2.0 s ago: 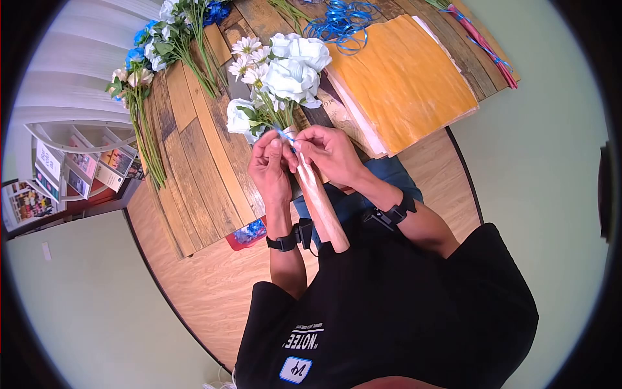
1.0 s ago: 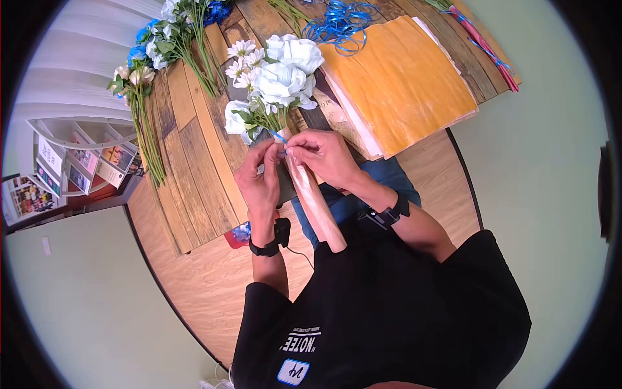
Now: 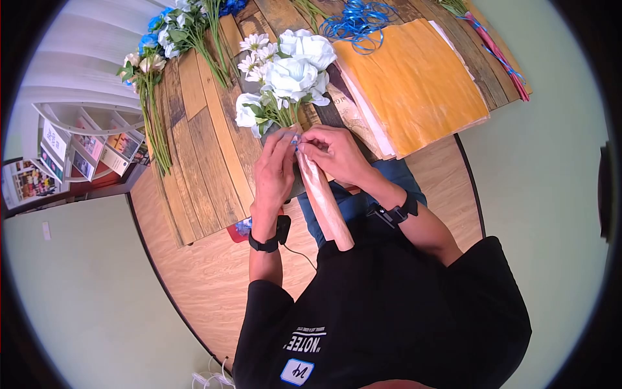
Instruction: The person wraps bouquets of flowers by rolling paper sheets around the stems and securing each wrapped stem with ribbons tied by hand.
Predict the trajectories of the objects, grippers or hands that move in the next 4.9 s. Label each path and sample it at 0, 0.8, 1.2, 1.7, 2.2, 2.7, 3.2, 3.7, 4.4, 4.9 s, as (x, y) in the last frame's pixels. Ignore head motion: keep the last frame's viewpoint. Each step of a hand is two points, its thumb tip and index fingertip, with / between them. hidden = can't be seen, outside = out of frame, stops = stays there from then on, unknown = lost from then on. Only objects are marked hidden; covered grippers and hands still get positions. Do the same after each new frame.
left hand: (292, 147)/(295, 129) (294, 149)/(294, 143) (295, 153)/(295, 146) (300, 151)/(297, 146) (298, 150)/(295, 149) stops

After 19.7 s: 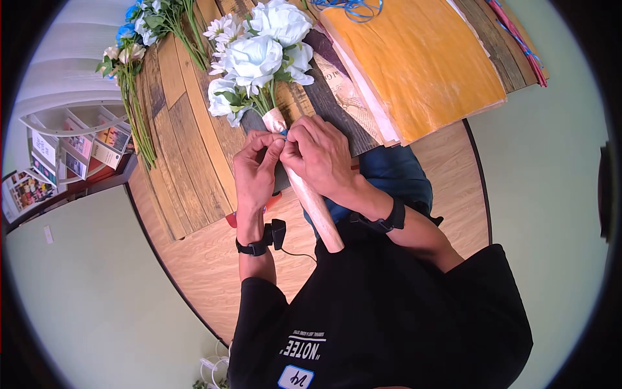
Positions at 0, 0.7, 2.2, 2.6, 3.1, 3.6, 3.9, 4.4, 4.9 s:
white flower bouquet wrapped in peach paper: (274, 120) (274, 120) (271, 120) (271, 119) (271, 118) (273, 120) (274, 121) (265, 129) (240, 131)
short blue ribbon tie: (283, 133) (284, 136) (282, 135) (282, 135) (281, 134) (281, 136) (295, 133) (288, 136) (262, 137)
left hand: (281, 143)/(284, 141) (284, 147)/(283, 140) (272, 142)/(270, 138) (272, 143)/(270, 140) (270, 141)/(269, 139) (267, 141)/(257, 130) (290, 118)/(249, 114) (272, 121)/(260, 117) (242, 122)/(238, 121)
right hand: (291, 144)/(298, 141) (294, 146)/(301, 139) (299, 137)/(305, 132) (297, 140)/(305, 132) (300, 135)/(306, 133) (303, 139)/(306, 133) (336, 191)/(339, 183) (322, 218)/(324, 202) (309, 213)/(320, 218)

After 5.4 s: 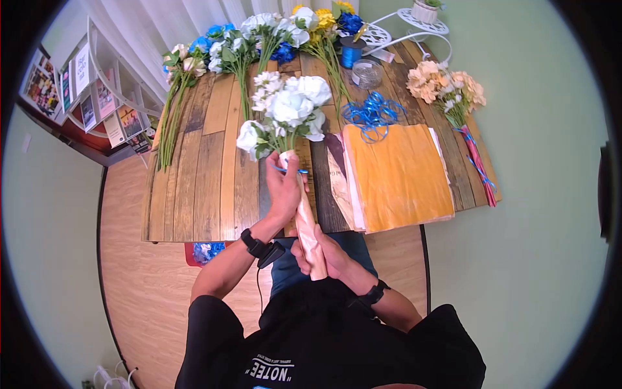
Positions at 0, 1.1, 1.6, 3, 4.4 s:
white flower bouquet wrapped in peach paper: (289, 160) (294, 150) (297, 151) (301, 143) (291, 134)
short blue ribbon tie: (298, 172) (296, 160) (300, 159) (303, 152) (293, 139)
left hand: (295, 155)/(287, 152) (308, 191)/(315, 190) (309, 191)/(314, 188) (310, 180)/(316, 179) (299, 196)/(301, 193)
right hand: (319, 225)/(290, 234) (302, 216)/(293, 231) (312, 231)/(295, 248) (319, 233)/(300, 250) (314, 249)/(313, 247)

